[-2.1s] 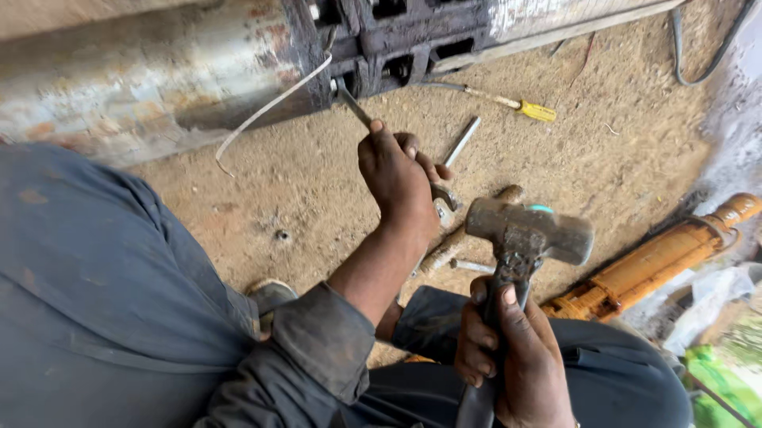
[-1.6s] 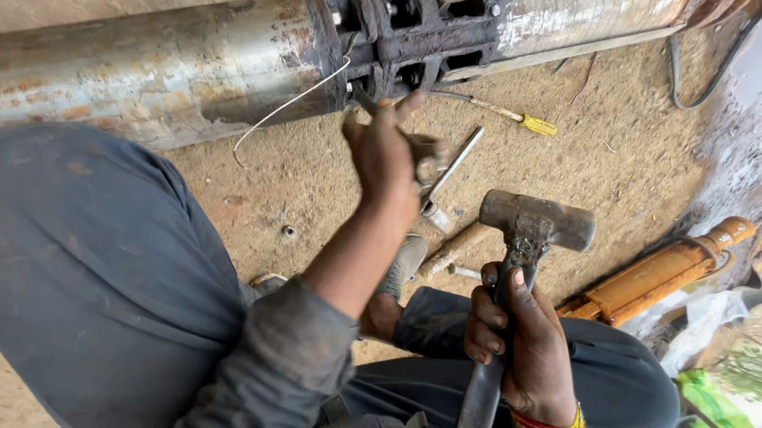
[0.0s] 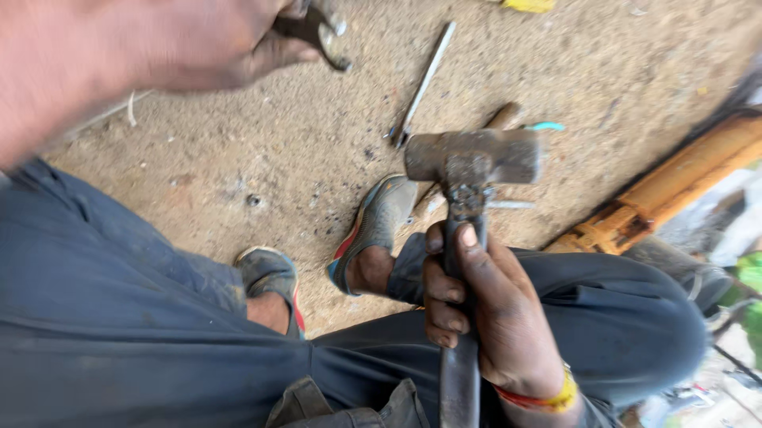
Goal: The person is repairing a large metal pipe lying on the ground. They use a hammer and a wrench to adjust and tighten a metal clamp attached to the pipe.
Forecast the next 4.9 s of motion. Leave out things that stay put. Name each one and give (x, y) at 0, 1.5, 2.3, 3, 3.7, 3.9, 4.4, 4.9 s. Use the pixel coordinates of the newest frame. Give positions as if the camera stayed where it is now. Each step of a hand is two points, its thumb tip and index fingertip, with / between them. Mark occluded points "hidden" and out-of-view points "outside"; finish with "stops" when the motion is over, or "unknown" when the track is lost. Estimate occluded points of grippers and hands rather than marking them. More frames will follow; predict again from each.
metal-handled sledge hammer: (467, 220) (583, 108) (383, 119) (311, 18) stops
steel combination wrench: hidden (333, 61) (270, 90) (293, 59) (293, 89) (306, 74) (333, 2) (291, 73)
right hand: (476, 234)/(440, 251) (605, 207)/(562, 188) (413, 139)/(422, 134) (293, 67)/(291, 31) (293, 76)/(311, 88) (304, 78)/(314, 82) (282, 9)/(291, 35) (285, 63)/(301, 75)

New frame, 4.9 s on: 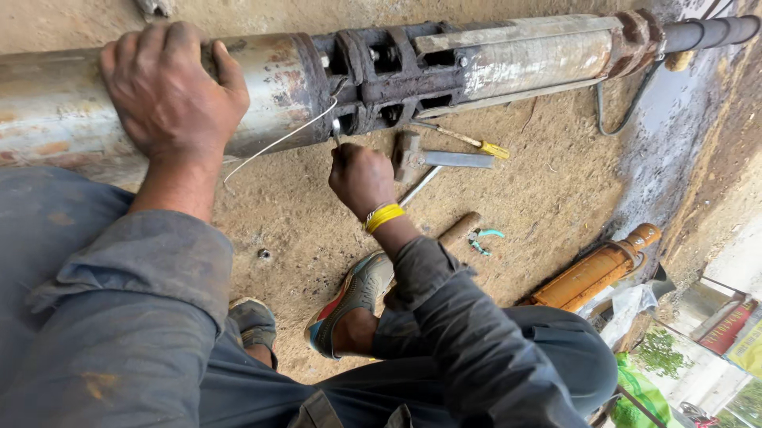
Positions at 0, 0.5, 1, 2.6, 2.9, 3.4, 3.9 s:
steel combination wrench: (345, 164) (414, 147) (355, 183) (358, 187) (328, 209) stops
right hand: (335, 153)/(341, 163) (353, 127)/(344, 127) (336, 156)/(345, 164) (342, 158)/(353, 163) (346, 105)/(339, 134) (335, 122)/(333, 153) (331, 117)/(332, 154)

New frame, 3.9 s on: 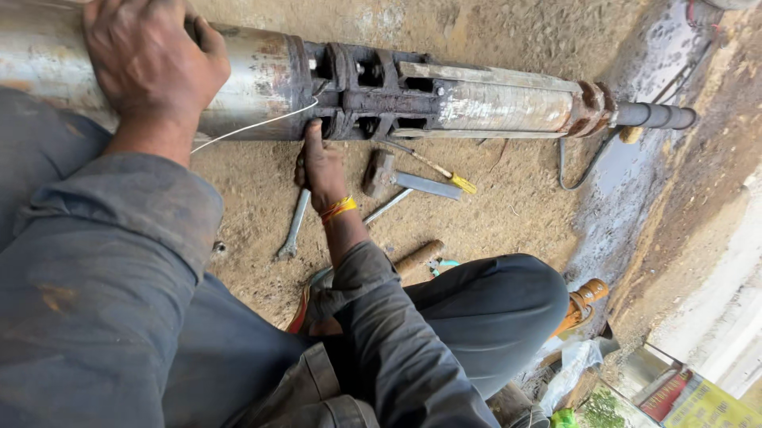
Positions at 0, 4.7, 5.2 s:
right hand: (316, 127)/(310, 163) (305, 136)/(324, 139) (274, 214)/(289, 198)

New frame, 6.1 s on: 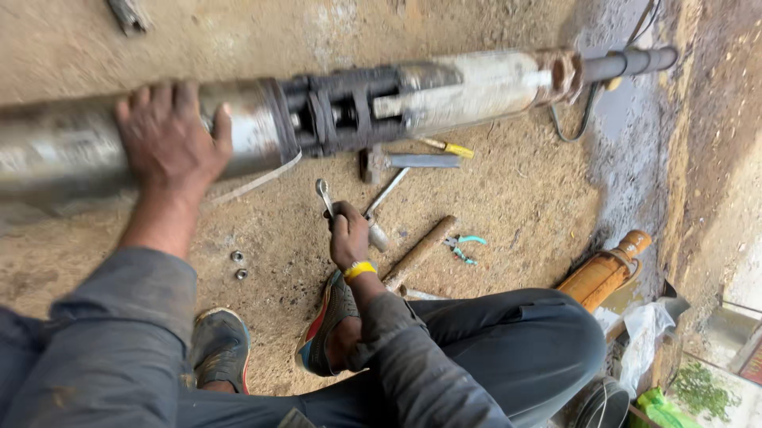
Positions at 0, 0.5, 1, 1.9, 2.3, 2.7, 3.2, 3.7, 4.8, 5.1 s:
metal-handled sledge hammer: (402, 160) (402, 160) (402, 160) (394, 179) (399, 189) (404, 195) stops
steel combination wrench: (332, 214) (444, 124) (506, 190) (457, 218) (441, 227) (460, 213) (497, 185) (374, 187) (365, 199) (368, 201)
large metal pipe with black coupling: (319, 114) (312, 100) (304, 90) (304, 84) (304, 82) (317, 136) (320, 133) (319, 133) (328, 135) (328, 135)
yellow-handled screwdriver: (438, 144) (438, 144) (438, 144) (398, 158) (414, 173) (438, 187) stops
left hand: (226, 105)/(186, 95) (265, 63)/(231, 25) (259, 46)/(240, 33) (258, 36)/(263, 30) (283, 8)/(258, 22) (318, 125)/(294, 113) (304, 117)/(289, 122) (304, 124)/(287, 127) (320, 152)/(322, 120) (294, 150)/(324, 117)
right hand: (340, 213)/(331, 212) (455, 112)/(427, 119) (489, 157)/(477, 155) (417, 192)/(408, 151) (440, 221)/(431, 191) (570, 243)/(561, 242) (519, 228)/(509, 205) (386, 226)/(387, 247) (380, 227)/(381, 217) (377, 227)/(380, 222)

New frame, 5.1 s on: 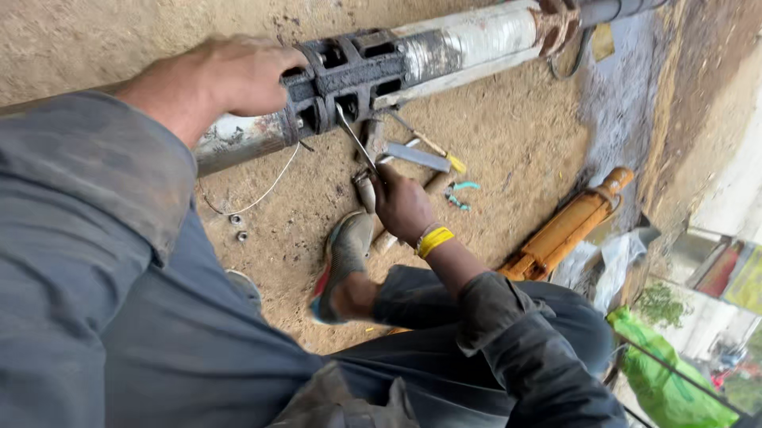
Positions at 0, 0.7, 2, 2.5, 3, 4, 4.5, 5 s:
metal-handled sledge hammer: (402, 151) (402, 151) (407, 152) (539, 285) (475, 242) (408, 209) (379, 195) (379, 195)
steel combination wrench: (366, 155) (367, 171) (367, 171) (367, 171) (367, 171) (368, 160) (394, 75) (376, 78)
left hand: (286, 104)/(314, 66) (299, 145)/(350, 121) (293, 138)/(346, 114) (295, 124)/(347, 118) (306, 133)/(344, 128) (397, 167)/(387, 164) (333, 56)/(324, 77) (312, 137)/(360, 85)
right hand: (376, 180)/(378, 175) (373, 172)/(447, 116) (400, 163)/(402, 149) (472, 256)/(470, 278) (441, 243)/(446, 220) (341, 189)/(349, 168) (380, 79)/(365, 86) (379, 109)/(366, 103)

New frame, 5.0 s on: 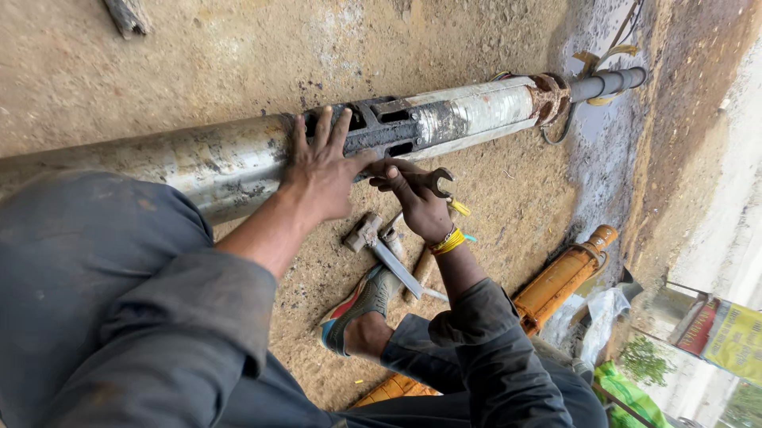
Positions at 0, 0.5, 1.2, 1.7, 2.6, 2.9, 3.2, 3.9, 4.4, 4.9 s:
metal-handled sledge hammer: (383, 252) (383, 252) (411, 269) (536, 180) (490, 256) (456, 262) (351, 273) (340, 286) stops
steel combination wrench: (405, 176) (375, 176) (375, 176) (375, 176) (375, 176) (375, 176) (375, 176) (404, 214) (336, 220) (312, 185)
left hand: (325, 194)/(373, 150) (347, 183)/(366, 159) (354, 178)/(371, 157) (353, 176)/(376, 156) (355, 175)/(366, 163) (351, 187)/(377, 161) (303, 133)/(306, 107) (307, 163)/(313, 141) (312, 154)/(325, 119) (323, 159)/(336, 135)
right hand: (390, 174)/(377, 166) (380, 264)/(393, 242) (405, 264)/(403, 270) (553, 173)/(558, 199) (499, 269)/(504, 274) (465, 283)/(469, 273) (353, 287)/(358, 281) (354, 211)/(364, 201) (360, 235)/(355, 211) (351, 195)/(350, 200)

